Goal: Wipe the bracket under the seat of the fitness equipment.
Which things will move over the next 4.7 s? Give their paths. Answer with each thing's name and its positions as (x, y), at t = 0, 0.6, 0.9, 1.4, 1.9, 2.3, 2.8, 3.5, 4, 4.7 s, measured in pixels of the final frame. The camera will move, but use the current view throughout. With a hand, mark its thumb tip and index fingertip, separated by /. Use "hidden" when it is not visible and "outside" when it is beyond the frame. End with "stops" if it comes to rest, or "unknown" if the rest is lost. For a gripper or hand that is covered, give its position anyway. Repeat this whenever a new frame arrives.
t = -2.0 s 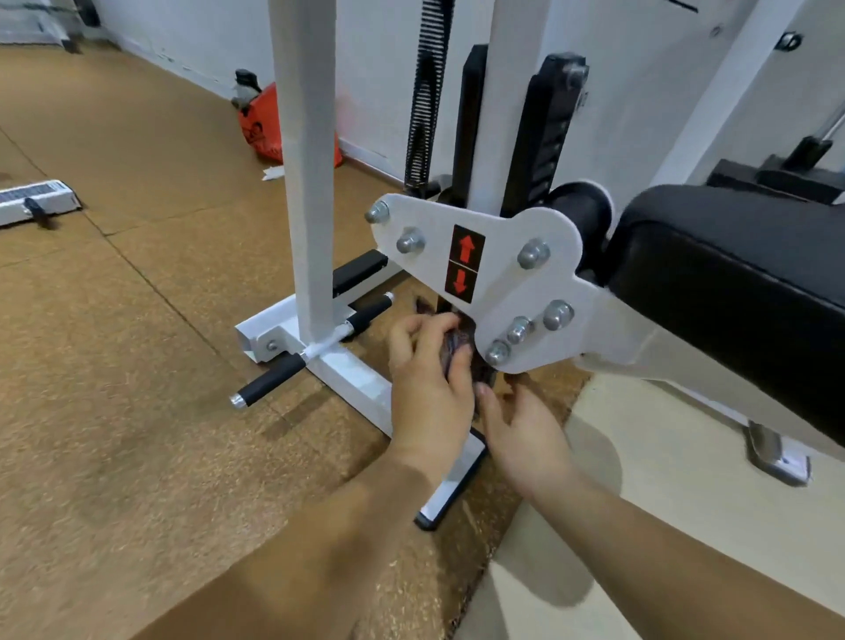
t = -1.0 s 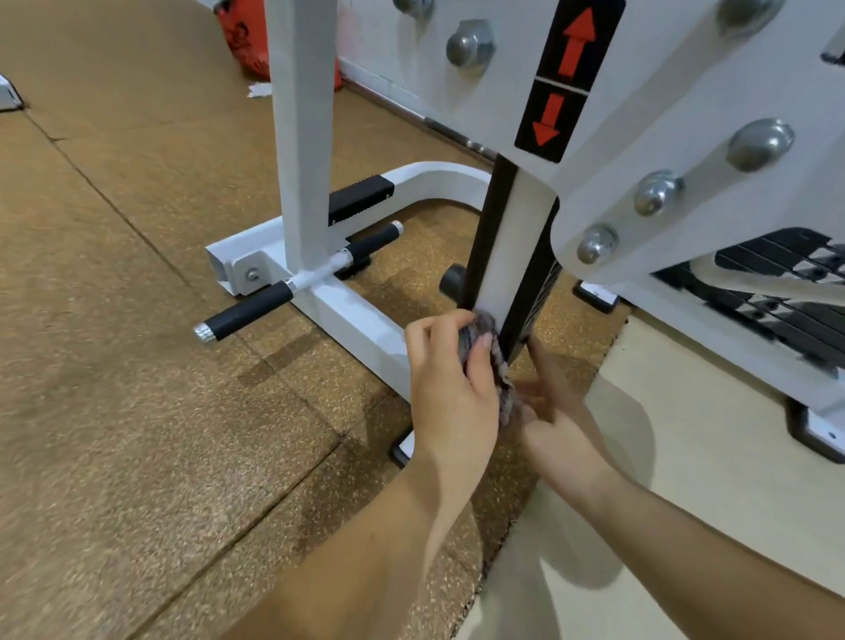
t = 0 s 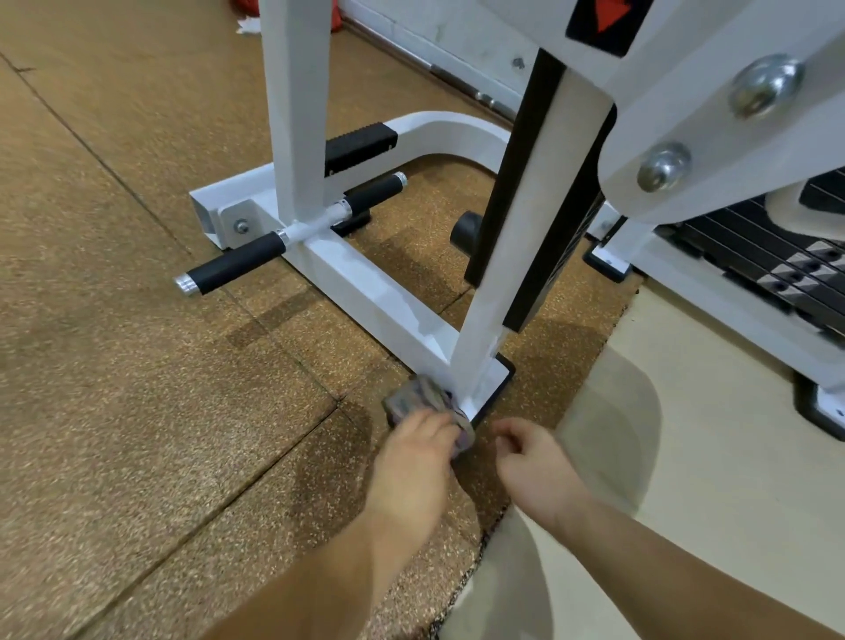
gray cleaning cloth: (425, 406) (504, 423) (492, 389) (489, 386) (489, 395) (490, 377) (490, 379) (420, 425) (339, 433) (356, 275)
left hand: (441, 458)/(465, 431) (455, 420)/(458, 393) (438, 445)/(438, 403) (430, 451)/(440, 396) (430, 452)/(446, 396) (426, 451)/(449, 400) (428, 454)/(447, 402) (424, 436)/(407, 391) (334, 442)/(346, 406) (342, 275)/(354, 260)
right hand: (500, 441)/(484, 432) (519, 388)/(528, 387) (499, 369)/(500, 348) (494, 387)/(482, 358) (498, 397)/(487, 368) (492, 361)/(473, 356) (496, 370)/(487, 347) (442, 377)/(442, 411) (423, 384)/(391, 432) (365, 272)/(367, 281)

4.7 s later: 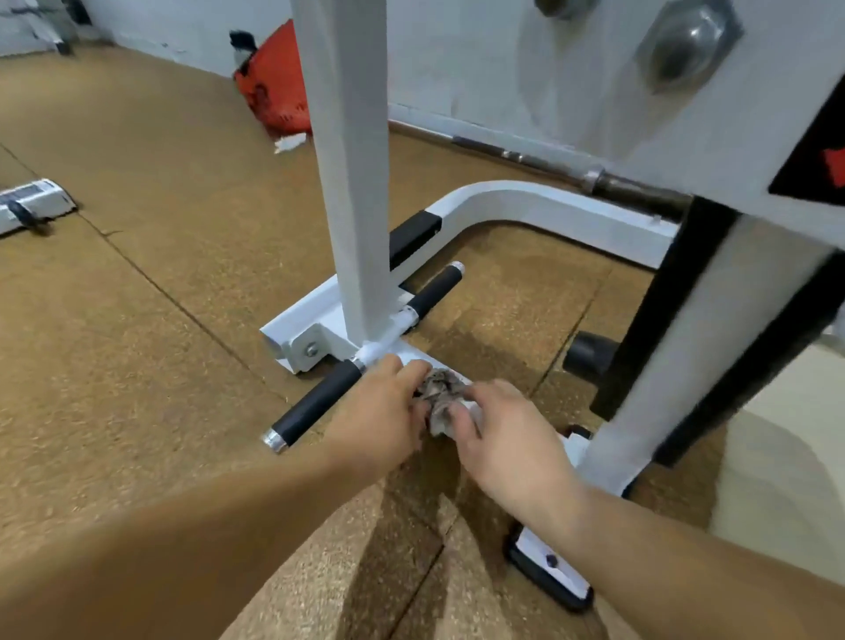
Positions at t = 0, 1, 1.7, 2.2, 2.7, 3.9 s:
gray cleaning cloth: (442, 399) (432, 371) (429, 401) (394, 357) (392, 362) (400, 377)
left hand: (427, 399)/(436, 379) (422, 400)/(439, 357) (414, 398)/(450, 377) (345, 389)/(334, 380) stops
right hand: (455, 399)/(455, 403) (472, 414)/(497, 387) (435, 402)/(440, 354) (383, 373)/(413, 334) (383, 375)/(413, 340) (412, 381)/(445, 344)

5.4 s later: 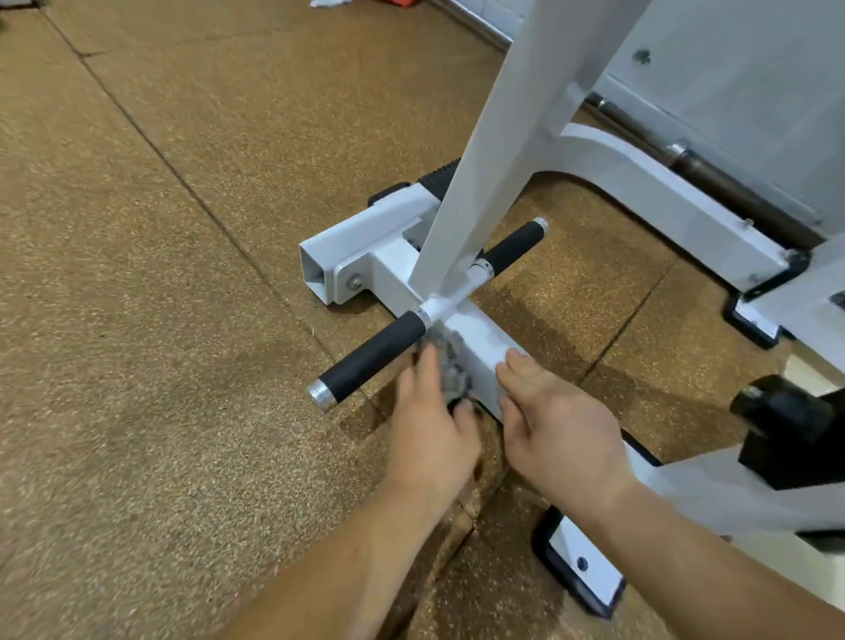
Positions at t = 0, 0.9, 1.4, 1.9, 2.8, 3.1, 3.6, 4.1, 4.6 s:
gray cleaning cloth: (449, 364) (484, 394) (512, 420) (523, 441) (611, 520) (614, 527) (596, 507) (544, 507) (311, 433)
left hand: (461, 399)/(431, 338) (491, 406)/(473, 373) (513, 424)/(507, 408) (521, 435)/(521, 421) (617, 523)/(603, 501) (601, 534)/(597, 490) (578, 506)/(582, 497) (530, 516)/(533, 486) (291, 416)/(288, 386)
right hand: (510, 418)/(500, 387) (546, 440)/(530, 395) (525, 535)/(529, 475) (577, 583)/(628, 529) (580, 586)/(619, 527) (585, 582)/(623, 521) (582, 593)/(627, 531) (587, 579)/(589, 596) (364, 362)/(381, 313)

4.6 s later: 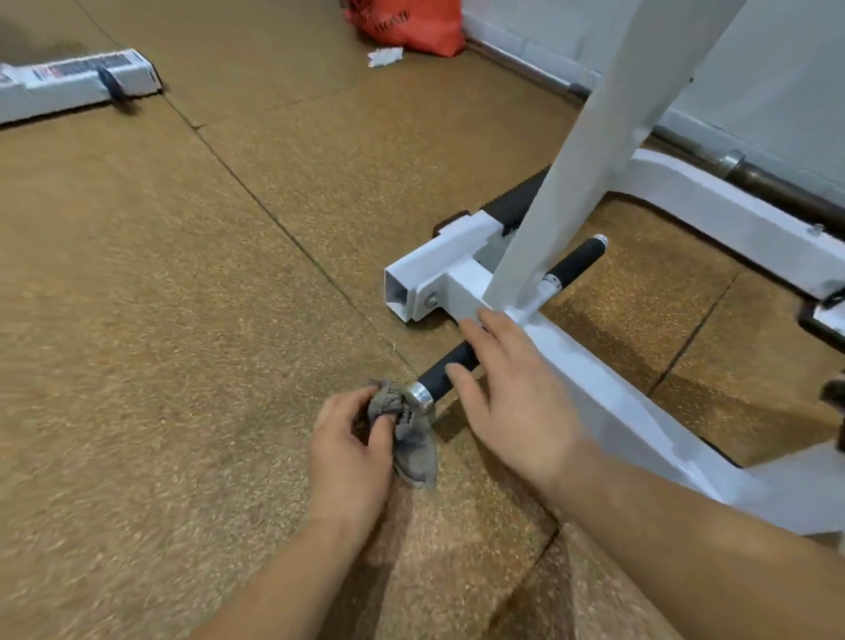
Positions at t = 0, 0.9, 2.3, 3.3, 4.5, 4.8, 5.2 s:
gray cleaning cloth: (403, 429) (472, 332) (477, 292) (449, 352) (532, 253) (503, 268) (508, 278)
left hand: (385, 414)/(382, 387) (462, 335)/(468, 321) (473, 293)/(473, 271) (486, 385)/(502, 361) (512, 285)/(530, 224) (507, 287)/(513, 297) (508, 290)/(506, 283)
right hand: (454, 362)/(462, 320) (463, 362)/(477, 326) (463, 362)/(477, 326) (529, 348)/(528, 381) (586, 200)/(572, 230) (532, 349)/(553, 356) (545, 355)/(568, 334)

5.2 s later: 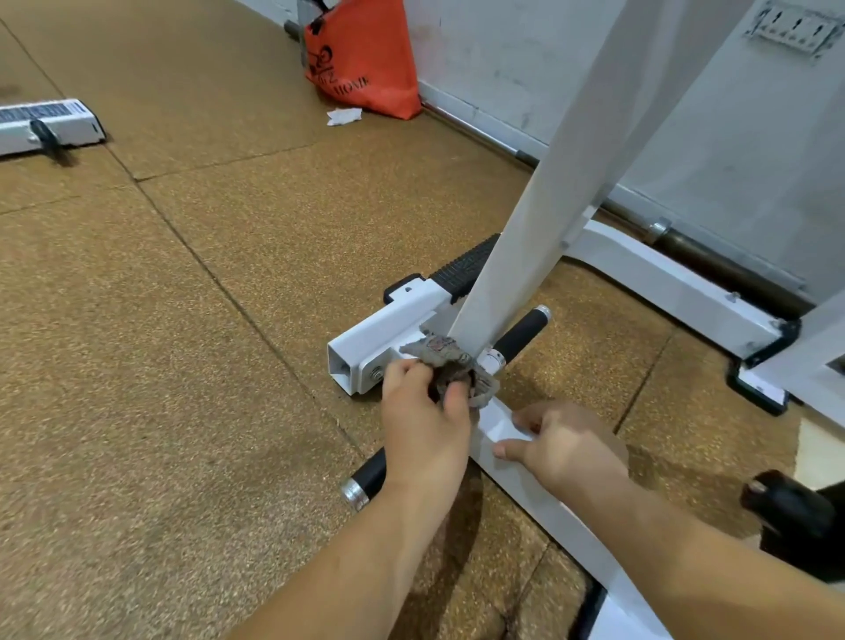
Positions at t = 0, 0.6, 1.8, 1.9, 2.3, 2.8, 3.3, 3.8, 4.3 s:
gray cleaning cloth: (452, 367) (455, 354) (471, 345) (487, 333) (483, 332) (471, 398) (511, 301) (659, 108) outside
left hand: (452, 378)/(450, 373) (480, 355)/(436, 314) (466, 343)/(453, 315) (480, 339)/(466, 303) (478, 344)/(466, 299) (465, 378)/(482, 362) (511, 256)/(536, 265) (637, 147)/outside outside
right hand: (493, 439)/(516, 412) (493, 440)/(525, 453) (490, 436)/(506, 421) (490, 435)/(505, 414) (503, 451)/(509, 436) (523, 429)/(520, 415) (630, 274)/(612, 327) (780, 139)/(700, 209) unknown

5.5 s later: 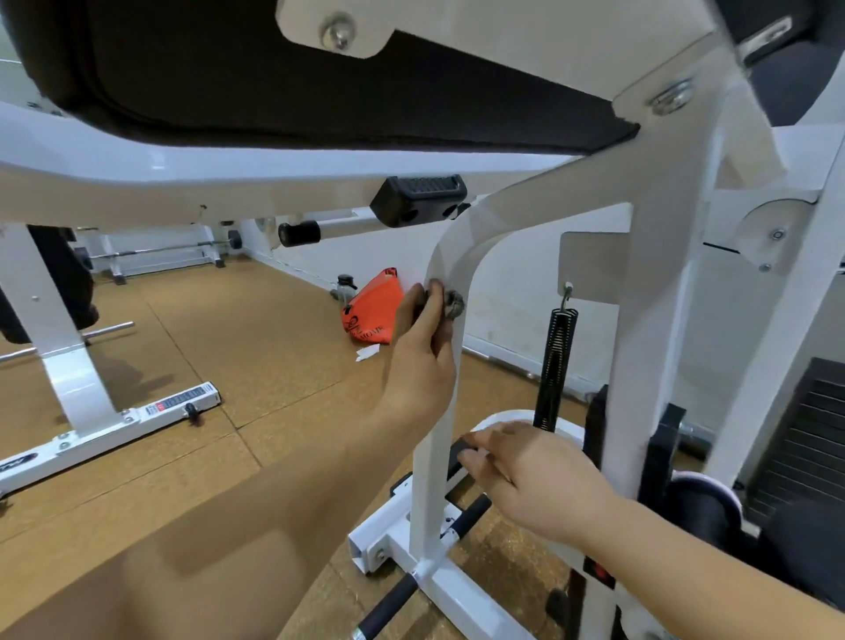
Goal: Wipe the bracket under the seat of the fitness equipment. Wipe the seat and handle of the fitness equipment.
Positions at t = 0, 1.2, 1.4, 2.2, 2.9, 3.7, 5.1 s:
gray cleaning cloth: (445, 306) (482, 474) (540, 507) outside hidden hidden hidden
left hand: (443, 325)/(438, 280) (468, 448)/(479, 444) (527, 516)/(541, 493) outside unknown
right hand: (459, 452)/(458, 449) (513, 496)/(502, 487) (592, 558)/(563, 523) (574, 578)/(531, 552) unknown

